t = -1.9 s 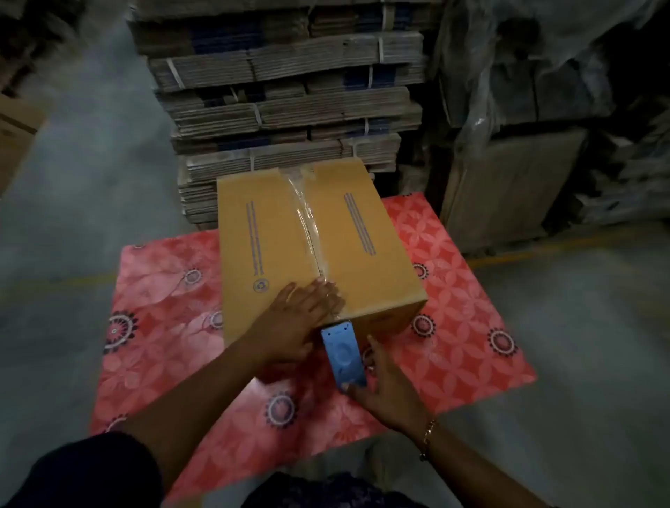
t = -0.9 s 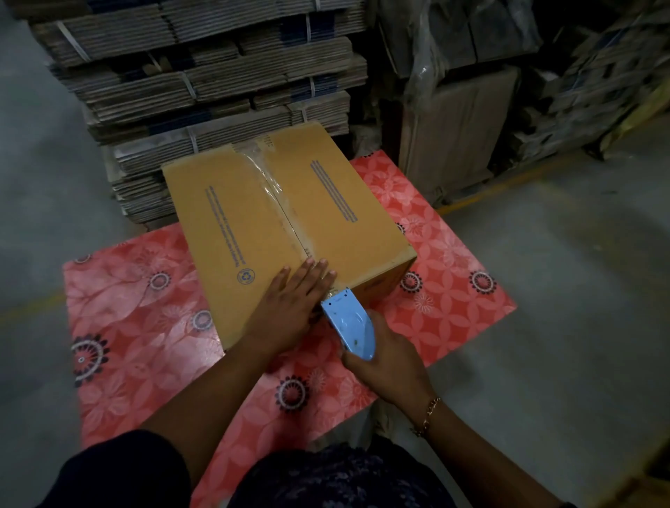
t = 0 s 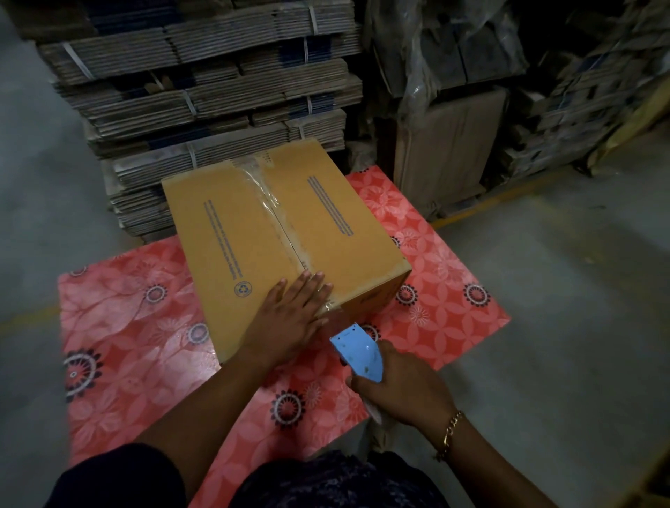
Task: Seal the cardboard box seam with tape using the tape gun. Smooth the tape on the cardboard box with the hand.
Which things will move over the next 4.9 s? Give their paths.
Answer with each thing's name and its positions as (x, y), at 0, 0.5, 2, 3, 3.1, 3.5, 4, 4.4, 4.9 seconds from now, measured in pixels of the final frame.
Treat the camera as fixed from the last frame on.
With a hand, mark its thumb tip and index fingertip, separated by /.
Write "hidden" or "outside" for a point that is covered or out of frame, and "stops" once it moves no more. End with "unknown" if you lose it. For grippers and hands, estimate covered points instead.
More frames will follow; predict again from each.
blue tape gun with clear tape roll: (358, 353) (365, 384) (348, 376) stops
left hand: (322, 316)/(324, 283) (322, 316)/(324, 283) (322, 319)/(324, 284) (308, 336)/(322, 315) (318, 334)/(316, 321) (333, 306)/(313, 277) (324, 341)/(303, 279) (328, 310)/(295, 283) (316, 329)/(291, 285)
right hand: (349, 376)/(370, 350) (374, 409)/(375, 372) (343, 318)/(346, 325) (337, 313)/(342, 321) (343, 315)/(349, 323) (357, 302)/(358, 264) (349, 312)/(342, 260) (334, 309)/(322, 268) (341, 310)/(320, 267)

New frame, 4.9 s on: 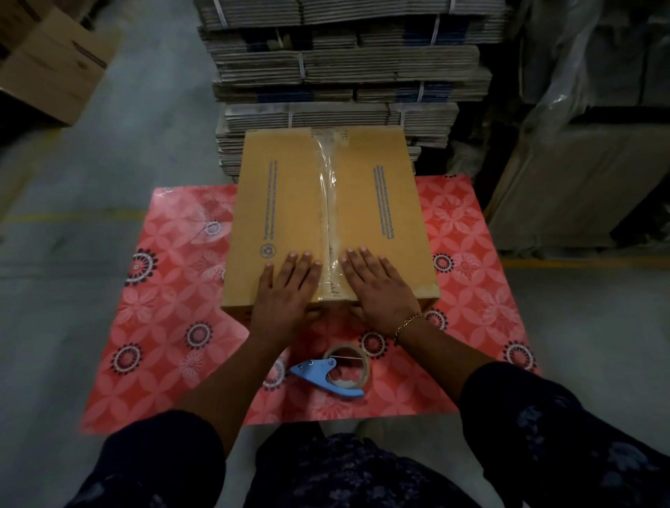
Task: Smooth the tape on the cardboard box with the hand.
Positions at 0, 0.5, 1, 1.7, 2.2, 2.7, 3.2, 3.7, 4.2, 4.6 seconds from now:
brown cardboard box: (329, 216) (329, 216) (329, 216) (324, 221) (265, 227) (257, 232) stops
blue tape gun with clear tape roll: (334, 373) (334, 373) (334, 373) (334, 373) (334, 373) (331, 372) (331, 320) (249, 211) (241, 190) (237, 196)
left hand: (319, 315)/(312, 264) (329, 299)/(315, 264) (312, 315)/(313, 263) (238, 266)/(231, 268) (177, 277)/(170, 273) (271, 289)/(263, 263) (277, 274)/(279, 289) (245, 212)/(280, 225) (233, 195)/(270, 202) (234, 198)/(270, 205)
right hand: (349, 307)/(345, 257) (338, 301)/(344, 255) (353, 304)/(344, 255) (387, 262)/(395, 255) (335, 262)/(351, 258) (343, 369)/(363, 382) (361, 307)/(357, 294) (316, 246)/(311, 246) (251, 245)/(242, 262) (249, 254)/(249, 266)

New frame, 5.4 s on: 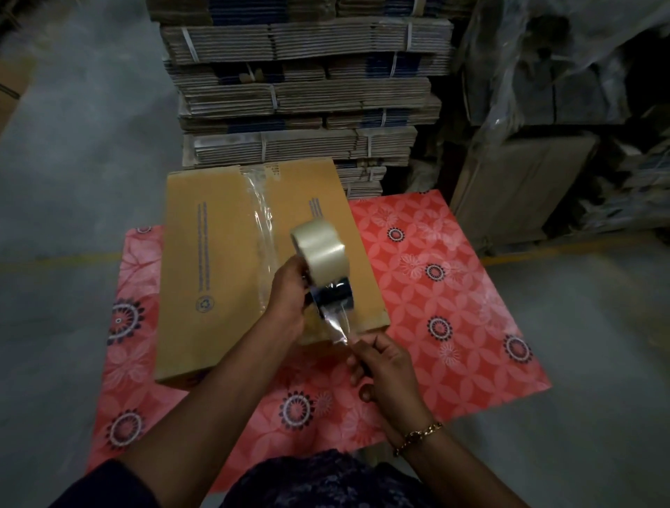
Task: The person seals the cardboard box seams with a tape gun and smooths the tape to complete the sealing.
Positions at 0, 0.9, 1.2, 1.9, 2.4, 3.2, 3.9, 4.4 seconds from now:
blue tape gun with clear tape roll: (323, 265) (340, 284) stops
left hand: (310, 260)/(325, 261) (325, 339)/(334, 311) (339, 346)/(340, 340) (344, 343)/(342, 335) (345, 345)/(347, 336) (345, 338)/(342, 339) (349, 334)/(343, 339) (349, 322)/(356, 342)
right hand: (348, 339)/(349, 350) (356, 353)/(352, 362) (355, 347)/(353, 358) (367, 341)/(369, 338) (368, 341)/(368, 339) (370, 329)/(368, 323) (355, 328)/(360, 337) (357, 328)/(360, 339)

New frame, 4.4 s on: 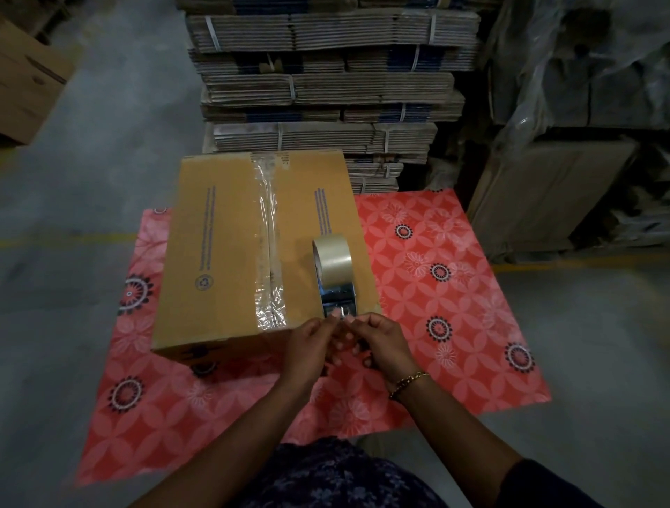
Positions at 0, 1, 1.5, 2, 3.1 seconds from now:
blue tape gun with clear tape roll: (334, 273) (334, 273) (335, 275) (351, 271) (443, 270)
left hand: (338, 310)/(344, 331) (332, 319)/(339, 336) (330, 324)/(323, 355) (325, 287)/(319, 296) (354, 292)/(336, 272)
right hand: (346, 317)/(347, 328) (355, 319)/(345, 333) (332, 301)/(363, 271) (344, 286)/(367, 273) (444, 279)/(441, 283)

